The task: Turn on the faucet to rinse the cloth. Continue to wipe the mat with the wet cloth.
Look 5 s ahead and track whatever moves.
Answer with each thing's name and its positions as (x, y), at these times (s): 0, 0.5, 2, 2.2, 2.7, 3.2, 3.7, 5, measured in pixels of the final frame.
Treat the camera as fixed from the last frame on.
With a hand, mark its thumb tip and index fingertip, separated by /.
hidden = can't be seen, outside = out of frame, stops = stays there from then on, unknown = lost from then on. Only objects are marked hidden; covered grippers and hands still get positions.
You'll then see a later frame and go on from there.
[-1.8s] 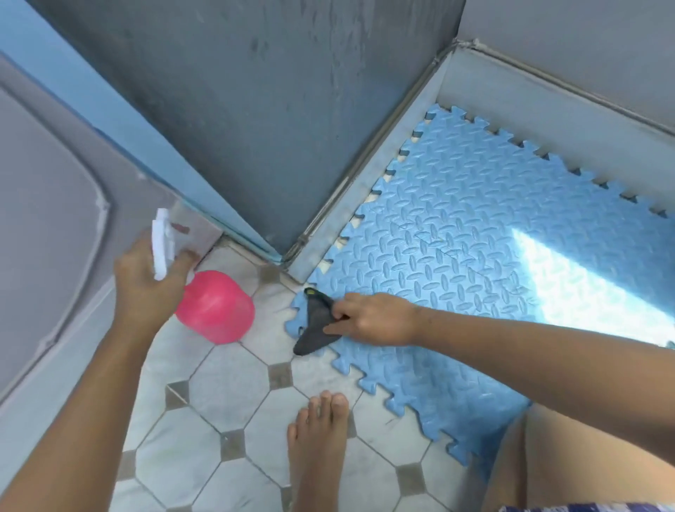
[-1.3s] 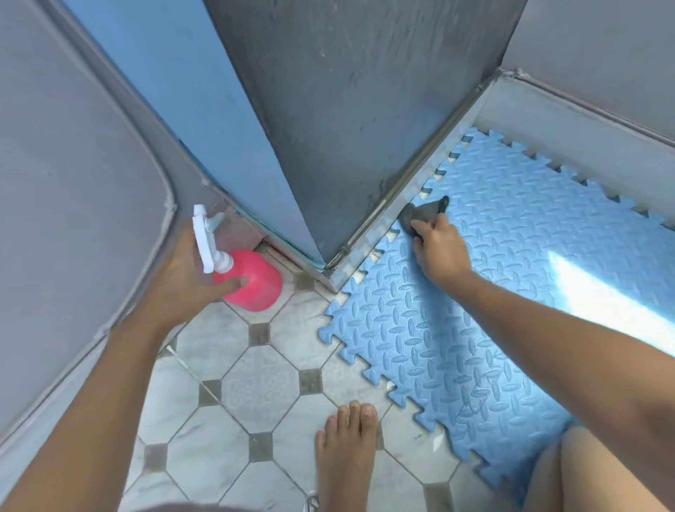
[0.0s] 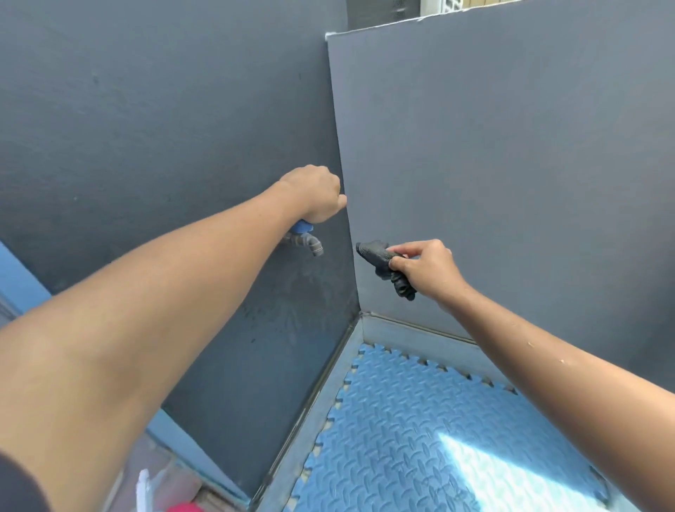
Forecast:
black cloth: (384, 264) (375, 277) (359, 435) (363, 458) (543, 411) (372, 358) (577, 445) (407, 481)
blue faucet handle: (303, 225) (303, 229) (291, 206) hidden hidden hidden hidden hidden
left hand: (340, 192)/(314, 204) (351, 192)/(322, 206) (385, 347)/(384, 341) (355, 422)/(353, 404) (365, 421)/(357, 402) stops
right hand: (399, 263)/(384, 258) (388, 274)/(377, 266) (371, 458)/(363, 446) (382, 490)/(371, 468) (538, 423)/(551, 419) (368, 376)/(368, 367) (579, 465)/(590, 454) outside/(404, 499)

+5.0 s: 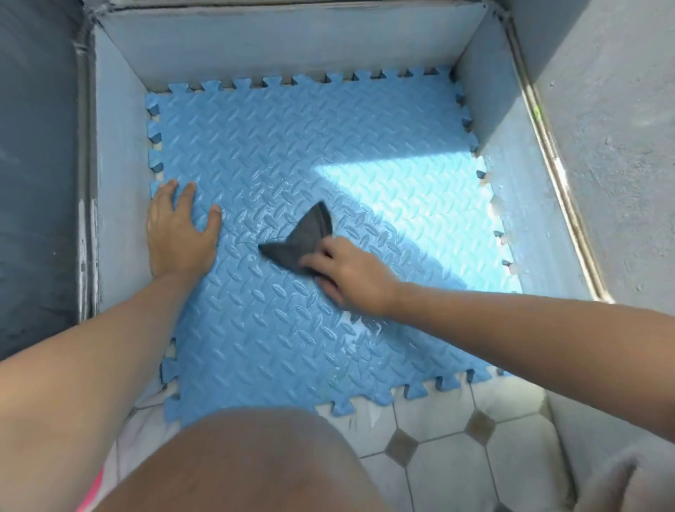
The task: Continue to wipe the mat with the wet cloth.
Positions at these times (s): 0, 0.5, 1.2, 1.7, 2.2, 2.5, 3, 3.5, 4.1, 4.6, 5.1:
pink spray bottle: (93, 490) (93, 490) (93, 490) (93, 490) (93, 490) (93, 490) (93, 490) (93, 490) (93, 490) outside outside
black cloth: (301, 241) (470, 175) (455, 199) (270, 148) (387, 70) (179, 83) (371, 78) (307, 166) (212, 318) outside outside
left hand: (212, 207)/(186, 187) (211, 207)/(185, 187) (214, 207)/(188, 188) (213, 208)/(187, 188) (199, 203)/(172, 185) (212, 205)/(187, 188) (212, 206)/(189, 190) (234, 293)/(212, 268) (116, 494)/outside unknown
right hand: (319, 273)/(305, 259) (474, 202)/(475, 186) (472, 214)/(475, 200) (294, 177)/(284, 162) (391, 98)/(403, 89) (208, 124)/(208, 115) (390, 103)/(393, 88) (317, 186)/(315, 172) (270, 283)/(255, 263) (177, 460)/(157, 442) (80, 471)/(46, 475)

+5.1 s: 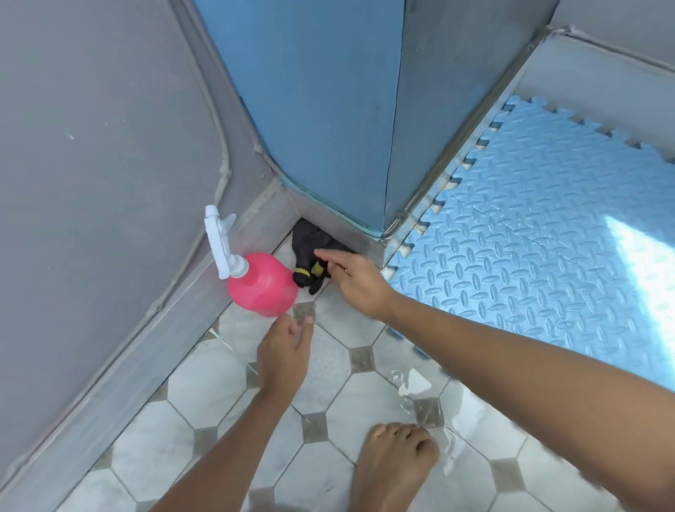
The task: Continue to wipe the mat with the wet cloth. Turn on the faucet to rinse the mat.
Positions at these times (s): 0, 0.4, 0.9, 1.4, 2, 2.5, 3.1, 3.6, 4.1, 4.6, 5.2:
blue foam puzzle mat: (554, 259) (592, 290) (628, 289) (644, 247) (613, 200) (564, 195) (592, 201) (550, 202) (558, 213) (568, 232) (559, 233)
left hand: (309, 311)/(293, 336) (430, 283)/(385, 275) (545, 136)/(494, 196) (609, 60)/(571, 79) outside outside outside/(457, 46) outside/(517, 40) outside/(516, 32) outside/(508, 29) (546, 3)/(498, 38)
right hand: (337, 263)/(319, 251) (483, 260)/(461, 257) outside unknown

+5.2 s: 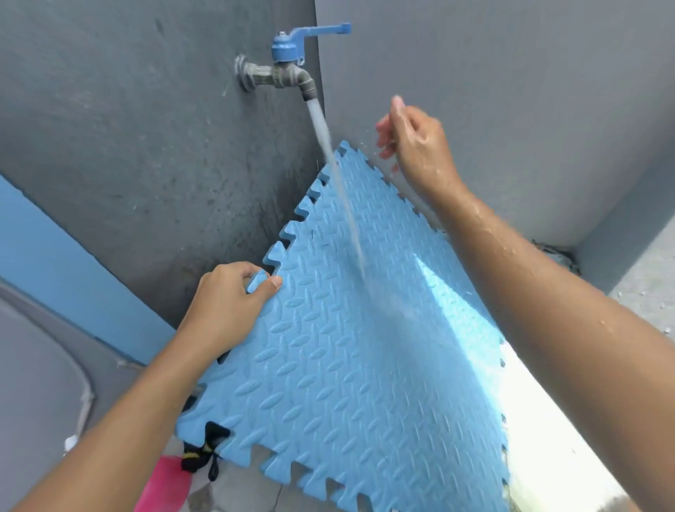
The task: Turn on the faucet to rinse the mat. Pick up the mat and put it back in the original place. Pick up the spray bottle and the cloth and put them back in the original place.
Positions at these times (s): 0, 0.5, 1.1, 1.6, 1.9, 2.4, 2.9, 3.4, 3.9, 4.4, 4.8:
blue foam puzzle mat: (374, 354) (365, 340) (425, 267) outside hidden hidden hidden hidden hidden outside outside
left hand: (277, 272)/(268, 281) (278, 268)/(268, 280) (348, 278)/(335, 257) unknown
right hand: (393, 106)/(378, 141) (328, 16)/(330, 60) (461, 150)/(420, 113) outside outside unknown

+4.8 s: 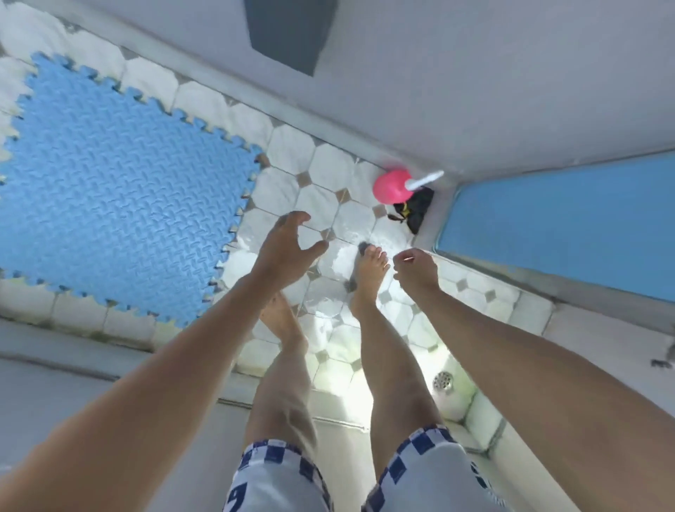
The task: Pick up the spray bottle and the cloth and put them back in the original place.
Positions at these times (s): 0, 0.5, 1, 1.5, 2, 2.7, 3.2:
pink spray bottle: (397, 186) (397, 186) (403, 187) (399, 206) outside outside outside
black cloth: (416, 208) (416, 208) (415, 203) (431, 227) outside outside outside
left hand: (326, 244)/(308, 219) (410, 204)/(405, 182) (410, 190)/(406, 176) (414, 207)/(411, 190) outside outside outside
right hand: (398, 261)/(394, 264) (422, 235)/(414, 228) (411, 216)/(414, 213) (434, 226)/(434, 231) outside outside outside

